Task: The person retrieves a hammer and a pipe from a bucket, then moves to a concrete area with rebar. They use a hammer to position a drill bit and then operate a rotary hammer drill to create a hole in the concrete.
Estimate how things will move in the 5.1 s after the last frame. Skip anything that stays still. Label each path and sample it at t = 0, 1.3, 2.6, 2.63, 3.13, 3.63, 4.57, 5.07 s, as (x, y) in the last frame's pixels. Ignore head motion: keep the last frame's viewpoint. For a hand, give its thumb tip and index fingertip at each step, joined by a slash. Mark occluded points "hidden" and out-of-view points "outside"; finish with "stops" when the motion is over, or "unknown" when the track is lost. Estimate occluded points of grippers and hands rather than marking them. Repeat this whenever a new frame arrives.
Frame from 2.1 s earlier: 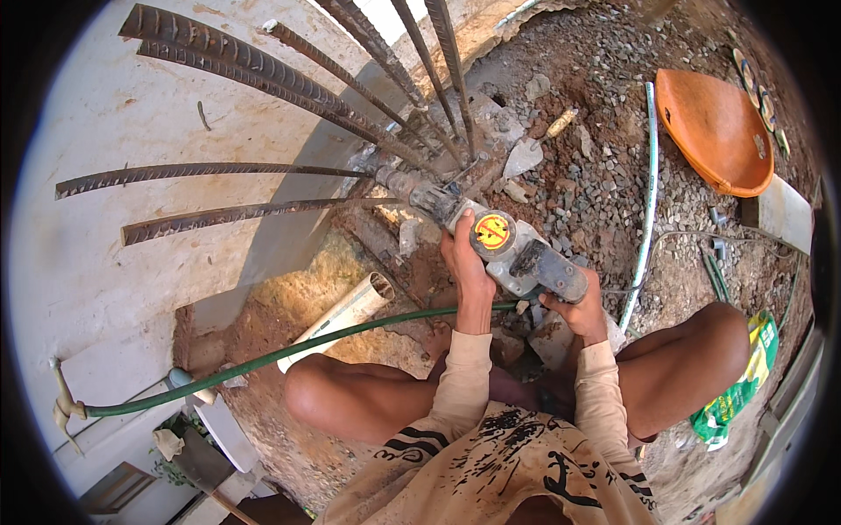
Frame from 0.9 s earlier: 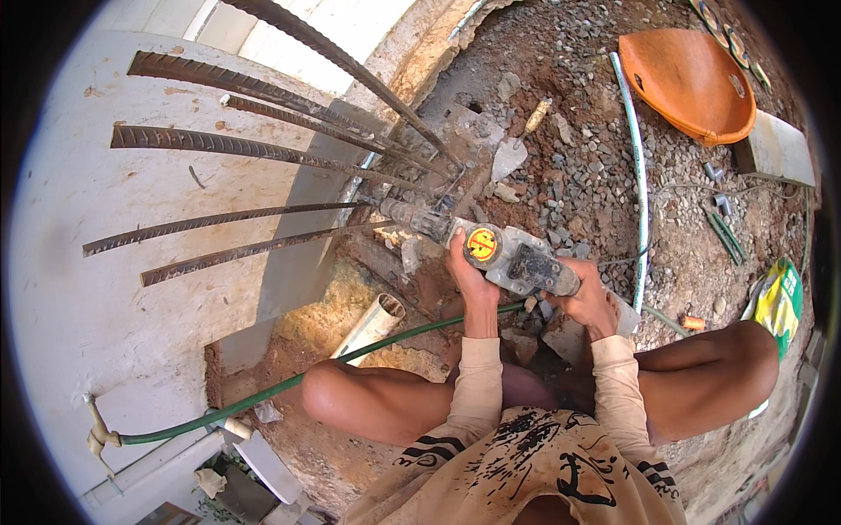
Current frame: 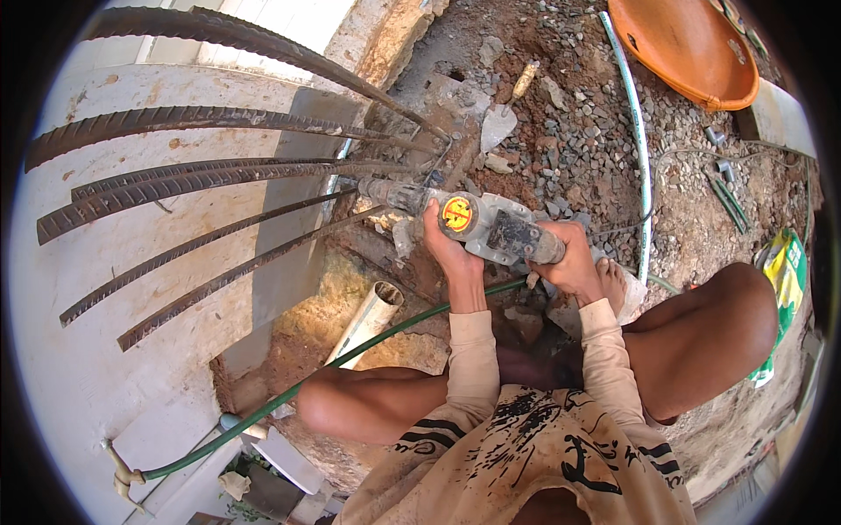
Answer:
gray rotary hammer drill: (463, 217) (439, 257) (451, 262) (452, 261) (451, 271) (486, 280) (507, 270) (475, 308)
left hand: (430, 202)/(443, 196) (411, 232)/(428, 229) (419, 241)/(437, 233) (420, 240)/(438, 232) (422, 254)/(438, 243) (454, 259)/(475, 250) (477, 252)/(488, 246) (451, 292)/(469, 280)
right hand: (529, 260)/(528, 243) (494, 312)/(498, 297) (499, 327)/(500, 314) (501, 326)/(503, 314) (517, 331)/(513, 312) (546, 350)/(540, 323) (562, 336)/(564, 315) (534, 374)/(532, 360)

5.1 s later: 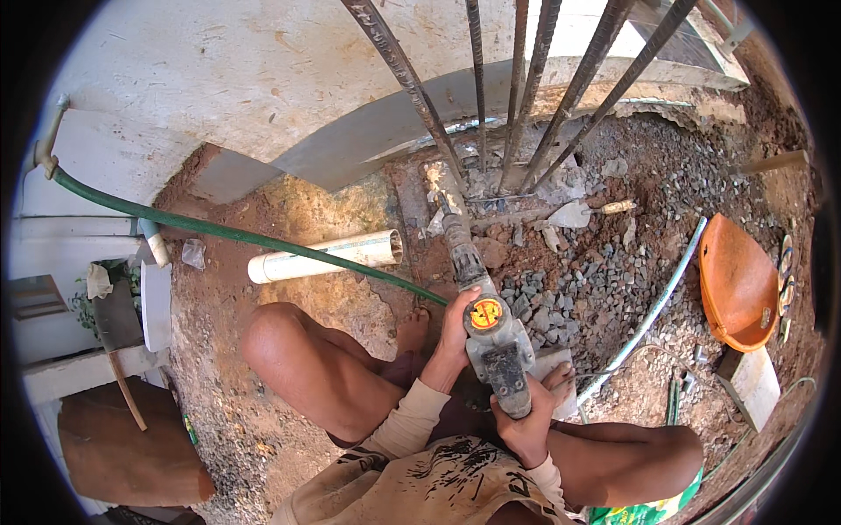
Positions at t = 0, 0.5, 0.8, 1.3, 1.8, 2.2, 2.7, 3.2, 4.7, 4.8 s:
gray rotary hammer drill: (486, 315) (455, 274) (450, 262) (456, 264) (446, 288) (441, 286) (420, 269) (432, 289) (440, 294) (438, 293)
left hand: (472, 289)/(490, 293) (446, 244)/(469, 250) (430, 230)/(458, 237) (447, 239)/(469, 244) (437, 263)/(457, 257) (434, 260)/(457, 255) (411, 238)/(441, 250) (427, 260)/(446, 252) (434, 267)/(447, 260) (432, 268)/(448, 260)
right hand: (495, 400)/(505, 387) (460, 360)/(466, 346) (444, 351)/(456, 330) (454, 338)/(464, 327) (438, 368)/(447, 357) (426, 362)/(438, 351) (396, 350)/(405, 334) (412, 366)/(421, 350) (419, 364)/(429, 360) (421, 362)/(432, 351)

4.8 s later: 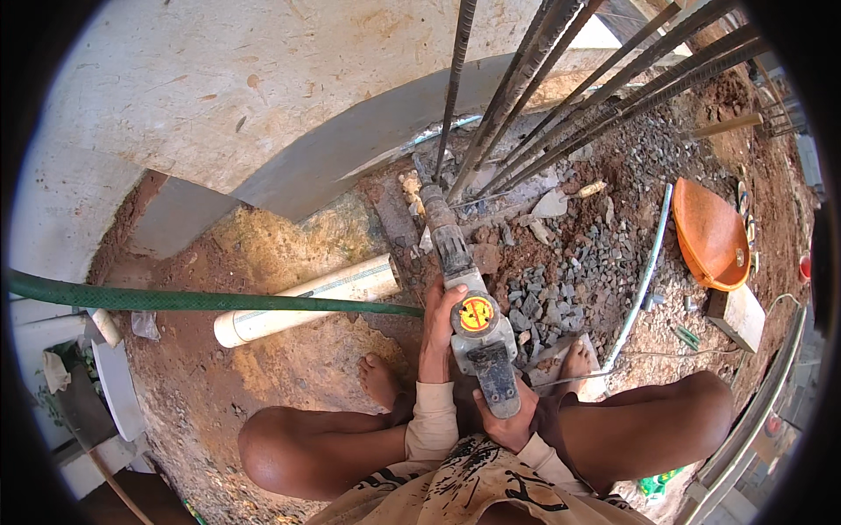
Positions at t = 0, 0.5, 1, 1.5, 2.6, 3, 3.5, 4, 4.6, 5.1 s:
gray rotary hammer drill: (474, 312) (481, 306) (482, 296) (466, 290) (450, 270) (441, 264) (445, 253) (441, 254) (434, 253) (435, 259)
left hand: (461, 285)/(469, 273) (469, 281)/(479, 268) (465, 270)/(479, 260) (447, 262)/(474, 257) (423, 234)/(463, 237) (412, 225)/(453, 230) (407, 211)/(449, 216) (406, 212)/(444, 216) unknown
right hand: (478, 391)/(487, 377) (491, 383)/(498, 370) (495, 385)/(504, 362) (475, 395)/(490, 364) (462, 390)/(470, 352) (452, 384)/(458, 344) (446, 366)/(454, 323) (433, 359)/(443, 317) (434, 341)/(441, 314) (419, 355)/(435, 322)

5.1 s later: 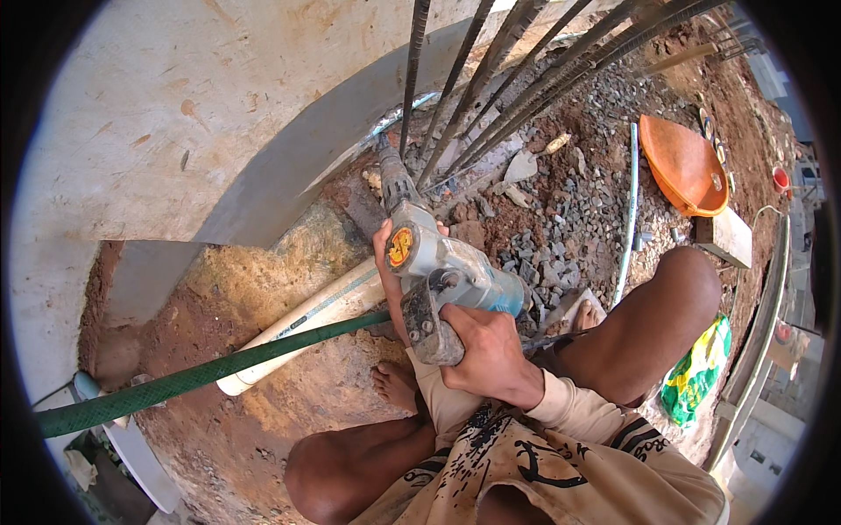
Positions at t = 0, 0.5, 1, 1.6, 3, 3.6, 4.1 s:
gray rotary hammer drill: (424, 255) (412, 266) (442, 298) (442, 272) (494, 282) (479, 266) (579, 294)
right hand: (435, 357)/(443, 320) (423, 360)/(423, 325) (471, 394)/(474, 363) (469, 369)/(475, 343) (531, 369)/(537, 348) (525, 366)/(531, 336) (646, 372)/(642, 337)

